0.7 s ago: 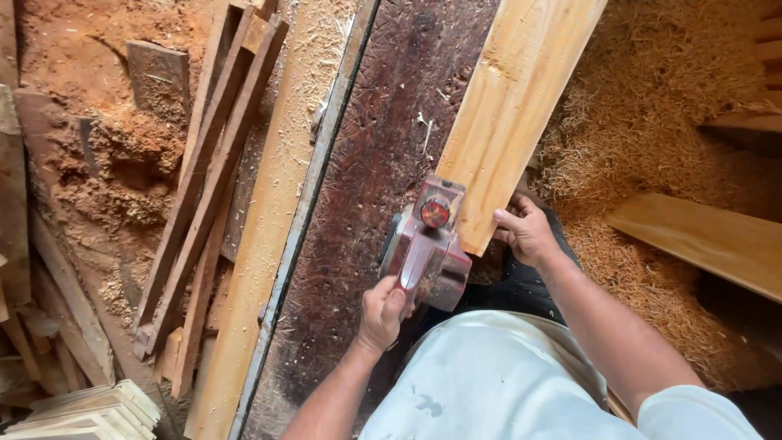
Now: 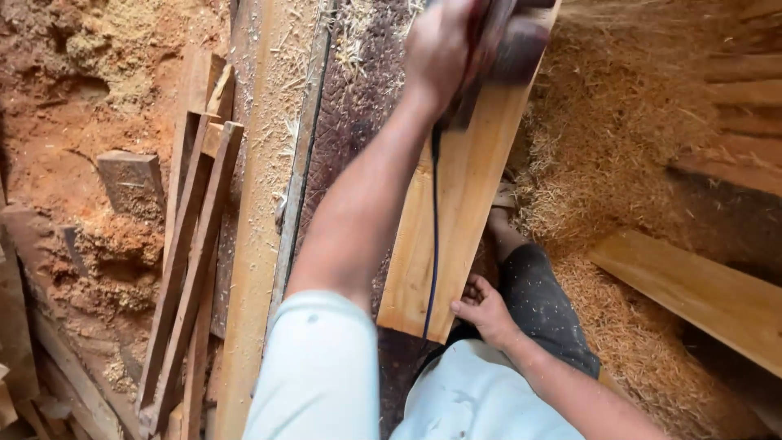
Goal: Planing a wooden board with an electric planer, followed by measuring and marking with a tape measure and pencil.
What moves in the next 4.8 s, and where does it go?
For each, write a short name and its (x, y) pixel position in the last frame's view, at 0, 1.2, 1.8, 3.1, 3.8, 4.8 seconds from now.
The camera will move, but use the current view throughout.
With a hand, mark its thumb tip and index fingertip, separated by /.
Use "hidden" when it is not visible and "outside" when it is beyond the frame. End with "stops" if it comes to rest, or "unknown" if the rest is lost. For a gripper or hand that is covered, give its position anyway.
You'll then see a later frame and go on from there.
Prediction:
red electric planer: (495, 51) (326, 387) stops
short light wooden board: (467, 183) (463, 311) (432, 246) (430, 288) stops
yellow and black tape measure: hidden outside outside (447, 371) (448, 368) (440, 365)
left hand: (447, 21)/(453, 68) outside outside (382, 341)/(384, 335) outside outside
right hand: (452, 303)/(459, 278) (425, 407)/(444, 382) (417, 400)/(420, 377) (477, 400)/(467, 369) (482, 394)/(465, 362) (479, 397)/(463, 361)

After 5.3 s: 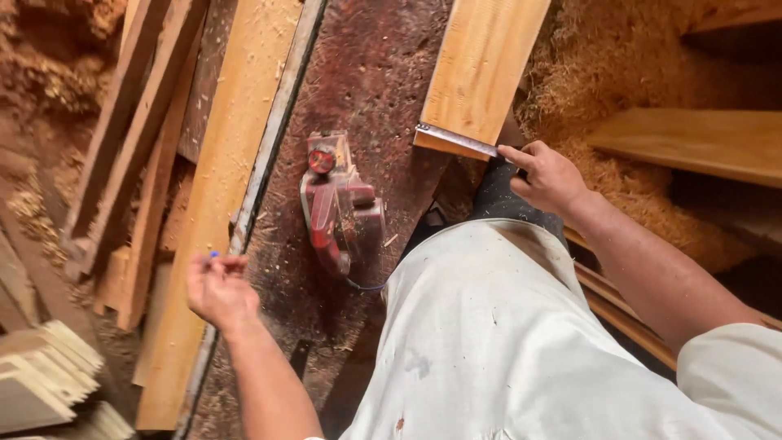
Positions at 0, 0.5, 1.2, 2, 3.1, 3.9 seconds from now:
yellow and black tape measure: (483, 148) (490, 142) (501, 145) (501, 145) outside outside
blue-capped pen: (214, 258) (385, 110) (472, 137) (473, 140) (427, 27) outside
left hand: (218, 263)/(205, 254) (412, 109)/(413, 101) (494, 137)/(499, 136) (492, 139)/(498, 140) (447, 8)/(446, 12) outside
right hand: (515, 181)/(501, 148) (523, 172)/(507, 145) (526, 172)/(508, 144) (526, 172)/(510, 143) outside outside

